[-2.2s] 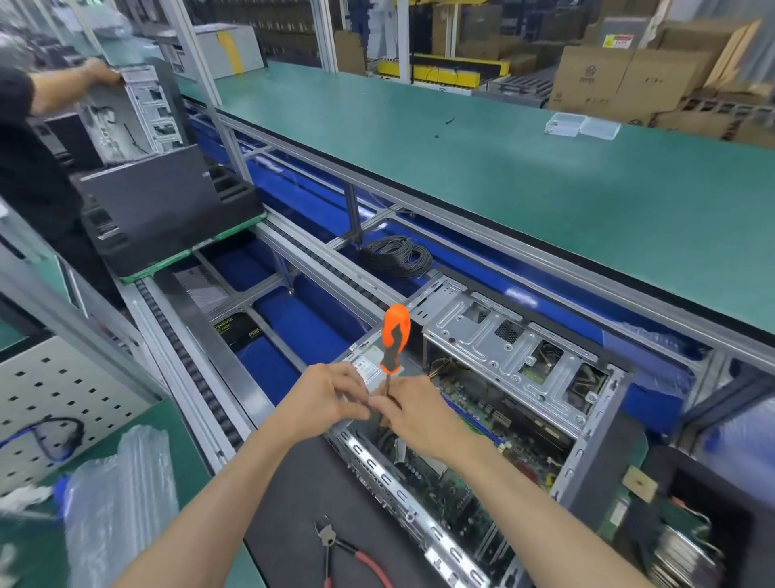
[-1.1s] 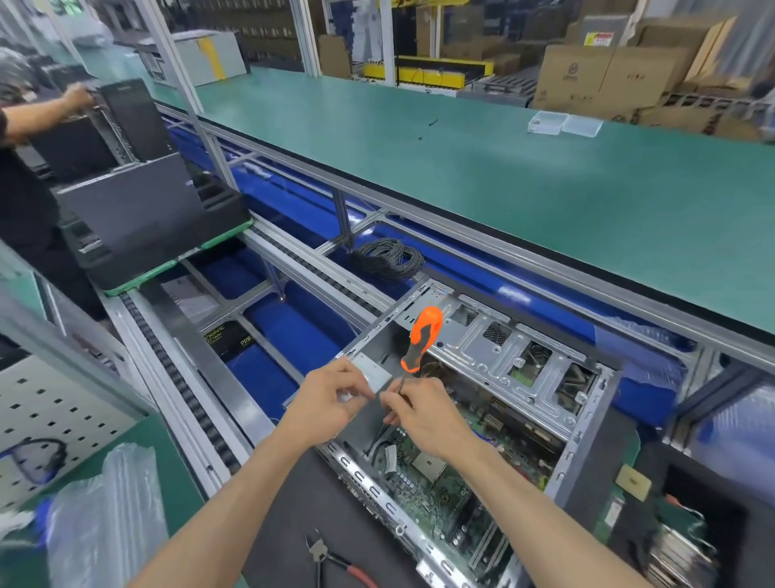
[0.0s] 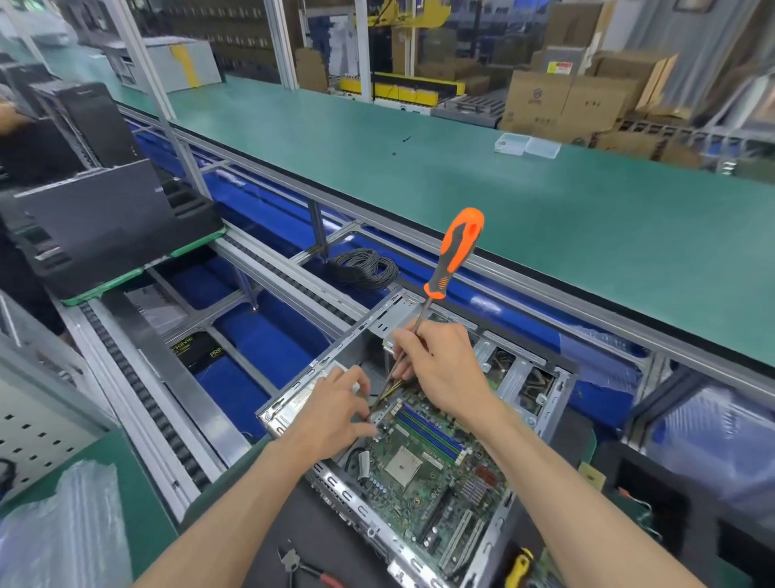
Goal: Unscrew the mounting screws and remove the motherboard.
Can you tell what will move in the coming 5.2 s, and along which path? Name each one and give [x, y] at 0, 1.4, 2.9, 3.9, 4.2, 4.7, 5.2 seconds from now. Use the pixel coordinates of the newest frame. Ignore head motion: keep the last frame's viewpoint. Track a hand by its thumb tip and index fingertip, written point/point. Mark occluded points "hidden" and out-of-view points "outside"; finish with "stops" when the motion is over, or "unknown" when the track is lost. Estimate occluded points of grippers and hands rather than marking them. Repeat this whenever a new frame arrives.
orange-handled long screwdriver: [431, 299] [431, 389] [419, 457] [419, 494] [422, 499] [417, 493] [414, 508]
left hand: [385, 433]/[367, 425] [433, 489]/[426, 479] [416, 541]/[421, 529] [401, 514]/[408, 518] [417, 525]/[422, 524] [410, 525]/[417, 525] [393, 495]/[415, 524]
right hand: [399, 327]/[398, 357] [404, 344]/[412, 312] [379, 423]/[404, 418] [405, 456]/[415, 445] [387, 438]/[429, 431] [416, 443]/[426, 447] [435, 487]/[416, 468]

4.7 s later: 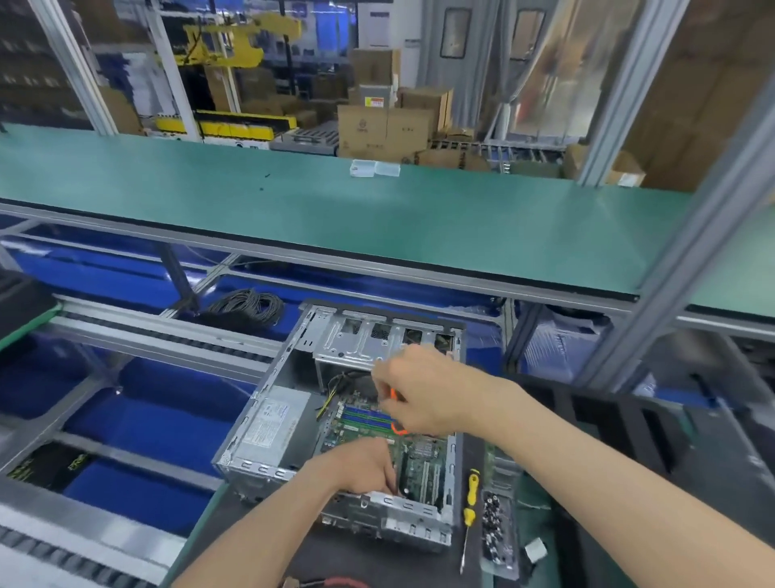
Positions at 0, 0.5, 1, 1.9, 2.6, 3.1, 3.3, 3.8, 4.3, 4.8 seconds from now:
orange-handled long screwdriver: [400, 432] [403, 440] [406, 436] [410, 430] [412, 426] [409, 427] [404, 430] [407, 428] [413, 427] [418, 425]
left hand: [389, 489]/[394, 487] [368, 471]/[392, 488] [386, 492]/[389, 493] [406, 500]/[408, 487] [395, 497]/[391, 495] stops
right hand: [387, 397]/[395, 398] [412, 418]/[394, 412] [398, 418]/[402, 401] [391, 382]/[418, 382] [391, 399]/[416, 386] [389, 381]/[414, 380] [413, 412]/[393, 395] [391, 407]/[405, 389] [391, 386]/[428, 385] [403, 379]/[423, 385]

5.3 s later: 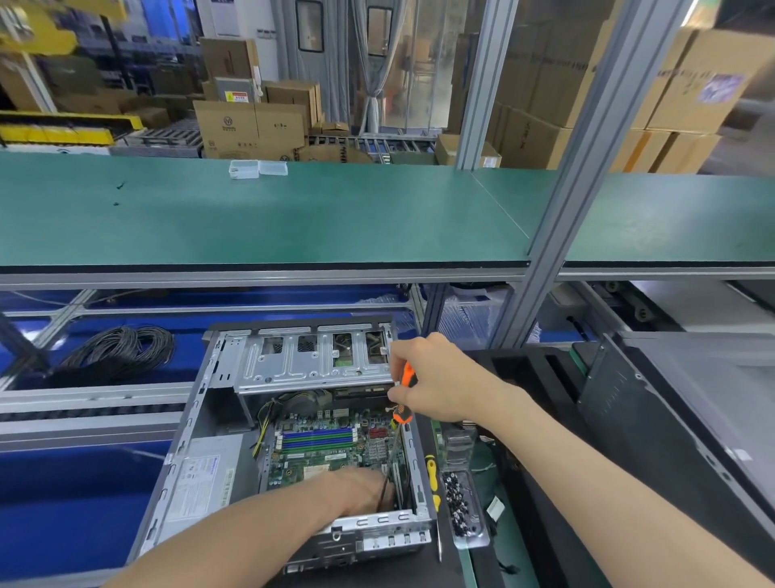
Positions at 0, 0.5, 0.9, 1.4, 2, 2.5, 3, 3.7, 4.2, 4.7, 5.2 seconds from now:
orange-handled long screwdriver: [401, 421] [424, 400] [411, 388] [388, 382] [384, 394] [384, 401] [380, 400] [372, 397] [374, 397] [382, 409] [396, 441]
left hand: [371, 497]/[366, 499] [376, 500]/[368, 501] [363, 445]/[349, 455] [393, 474]/[394, 468] [400, 484]/[396, 479] [399, 491]/[397, 487] [400, 486]/[398, 481] [397, 482]/[397, 471] [395, 483]/[401, 472] [403, 492]/[402, 489] [403, 507]/[406, 501]
right hand: [386, 388]/[396, 378] [417, 363]/[421, 355] [406, 348]/[410, 343] [368, 347]/[377, 309] [368, 351]/[371, 328] [364, 351]/[374, 344] [357, 352]/[365, 343] [350, 351]/[355, 342] [352, 352]/[357, 344] [357, 364]/[380, 369] [361, 396]/[389, 393]

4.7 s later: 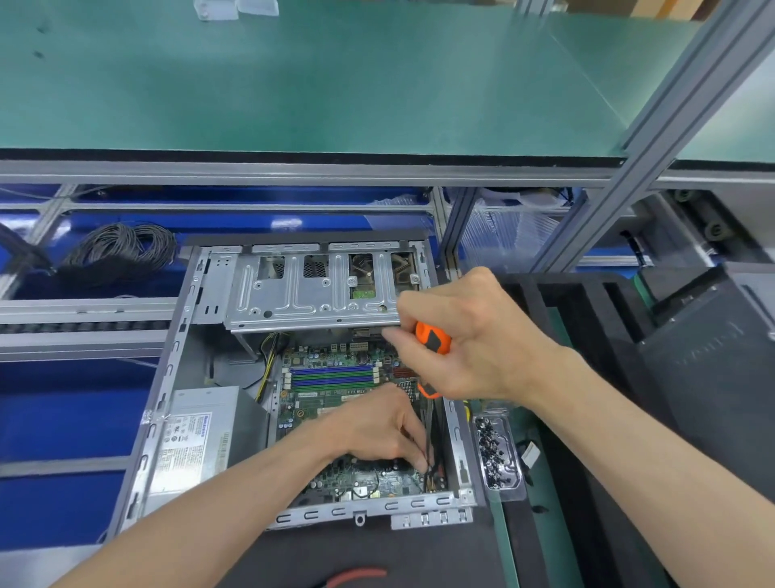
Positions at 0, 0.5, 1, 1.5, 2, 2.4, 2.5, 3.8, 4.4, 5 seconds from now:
orange-handled long screwdriver: [430, 395] [455, 453] [485, 514] [493, 506] [490, 506] [481, 500] [478, 499] [470, 487] [473, 493] [474, 471]
left hand: [439, 463]/[437, 457] [439, 480]/[443, 475] [416, 469]/[435, 473] [416, 469]/[435, 471] [413, 465]/[430, 463] [410, 463]/[428, 460] [408, 460]/[426, 458] [403, 459]/[424, 455] stops
right hand: [392, 322]/[429, 335] [402, 384]/[445, 378] [446, 453]/[475, 455] [444, 439]/[500, 431] [445, 433]/[492, 435] [434, 447]/[486, 421] [439, 438]/[469, 425] [447, 427]/[454, 419] [465, 463]/[447, 440] [433, 413]/[467, 394]

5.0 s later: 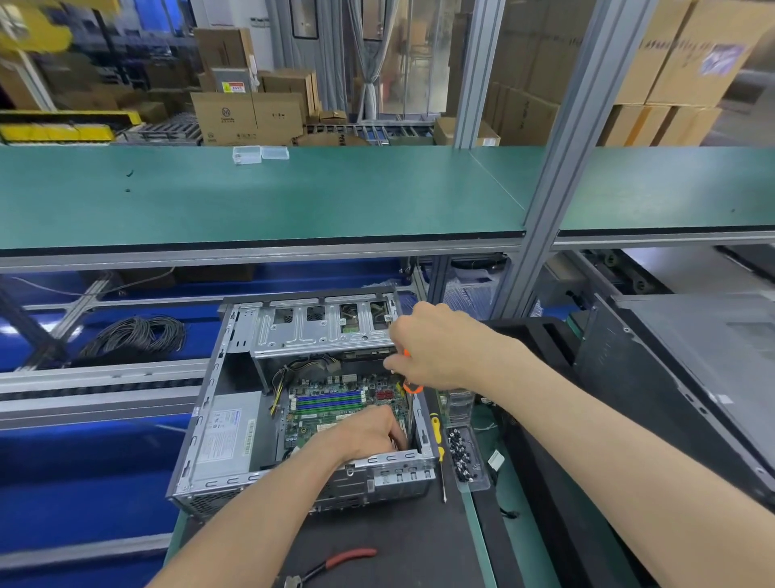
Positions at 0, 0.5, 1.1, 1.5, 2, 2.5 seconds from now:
right hand: [385, 355]/[405, 347] [383, 350]/[401, 354] [412, 378]/[388, 376] [410, 376]/[388, 372] [393, 372]/[396, 357] [387, 364]/[409, 349]

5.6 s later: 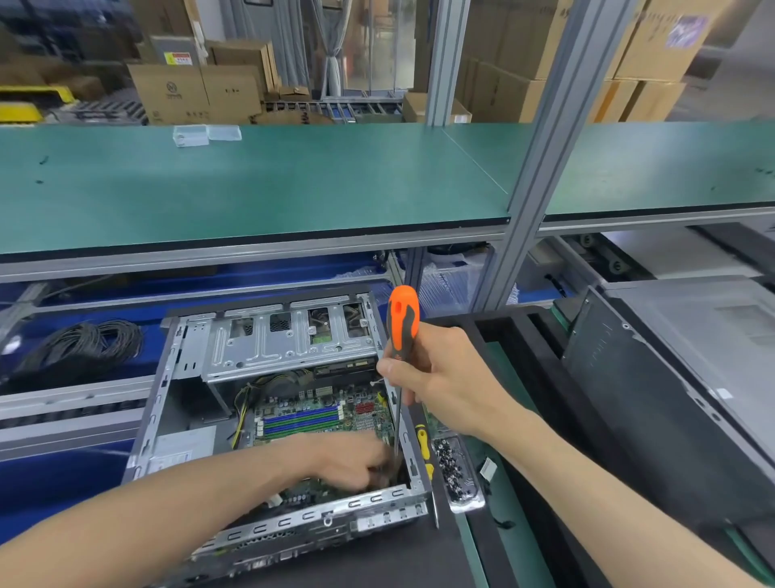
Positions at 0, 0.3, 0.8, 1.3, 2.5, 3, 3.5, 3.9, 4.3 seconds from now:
orange-handled long screwdriver: [401, 378] [388, 367] [366, 298] [410, 274] [425, 469] stops
handful of small screws: hidden hidden hidden hidden hidden [483, 447] [463, 454] hidden hidden
left hand: [384, 473]/[370, 476] [345, 423]/[337, 420] [380, 394]/[372, 413] [349, 354]/[347, 395] [451, 345]/[436, 377] [491, 363]/[522, 407] [465, 341]/[511, 371] [440, 336]/[475, 372] [409, 327]/[443, 359]
right hand: [381, 358]/[395, 363] [369, 344]/[383, 351] [352, 340]/[360, 354] [414, 317]/[419, 359] [442, 438]/[434, 462] [476, 414]/[475, 404] [486, 432]/[463, 444] [479, 447]/[470, 461] [481, 428]/[472, 442]

